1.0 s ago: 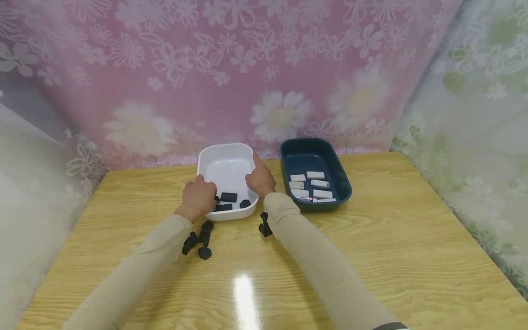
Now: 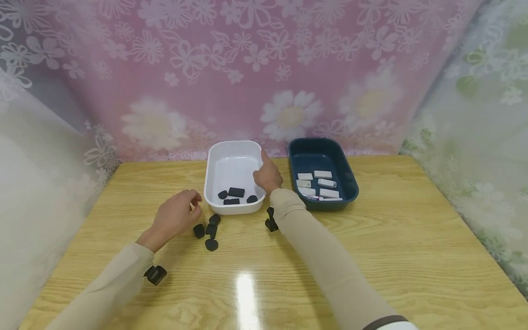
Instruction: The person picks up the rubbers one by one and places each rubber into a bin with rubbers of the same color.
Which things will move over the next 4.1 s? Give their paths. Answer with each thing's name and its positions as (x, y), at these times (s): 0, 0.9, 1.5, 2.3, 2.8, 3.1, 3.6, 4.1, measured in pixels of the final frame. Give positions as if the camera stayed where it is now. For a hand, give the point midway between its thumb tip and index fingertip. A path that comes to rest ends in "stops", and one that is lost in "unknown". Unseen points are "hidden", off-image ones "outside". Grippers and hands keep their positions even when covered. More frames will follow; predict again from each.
black hexagonal rubber: (199, 231) (198, 229) (195, 233) (203, 189) (241, 186) (248, 191) (253, 190) (252, 189)
left hand: (205, 203) (206, 229) (207, 233) (215, 190) (248, 191) (255, 193) stops

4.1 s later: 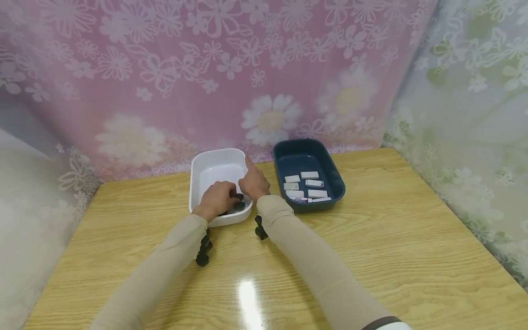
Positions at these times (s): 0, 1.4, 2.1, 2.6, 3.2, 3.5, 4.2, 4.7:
black rectangular rubber: (201, 244) (201, 244) (199, 242) (180, 225) (198, 184) (207, 188) hidden hidden
left hand: (243, 200) (201, 237) (205, 245) (188, 228) (208, 187) (215, 187) (214, 191) (214, 194)

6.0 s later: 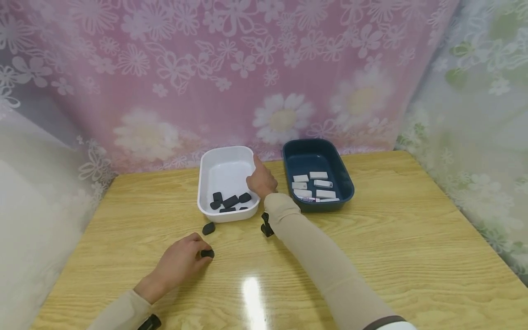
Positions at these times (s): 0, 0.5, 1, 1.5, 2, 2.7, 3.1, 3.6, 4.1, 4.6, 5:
black hexagonal rubber: (207, 253) (203, 234) (216, 191) (226, 189) (226, 192) stops
black hexagonal rubber: (209, 228) (209, 228) (209, 228) (209, 228) (209, 228) (209, 228) (209, 228) (207, 227) (205, 227) (180, 201) (215, 182)
left hand: (218, 255) (214, 237) (226, 193) (236, 191) (235, 193) (227, 176) (201, 196) (215, 229) (213, 229) (190, 204) (224, 186)

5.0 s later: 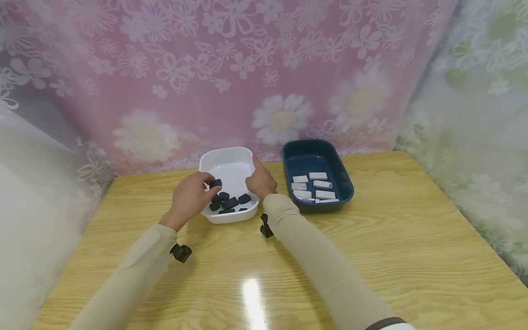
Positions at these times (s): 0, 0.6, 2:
black hexagonal rubber: (215, 183) (236, 188) (236, 193)
left hand: (224, 187) (244, 190) (239, 188)

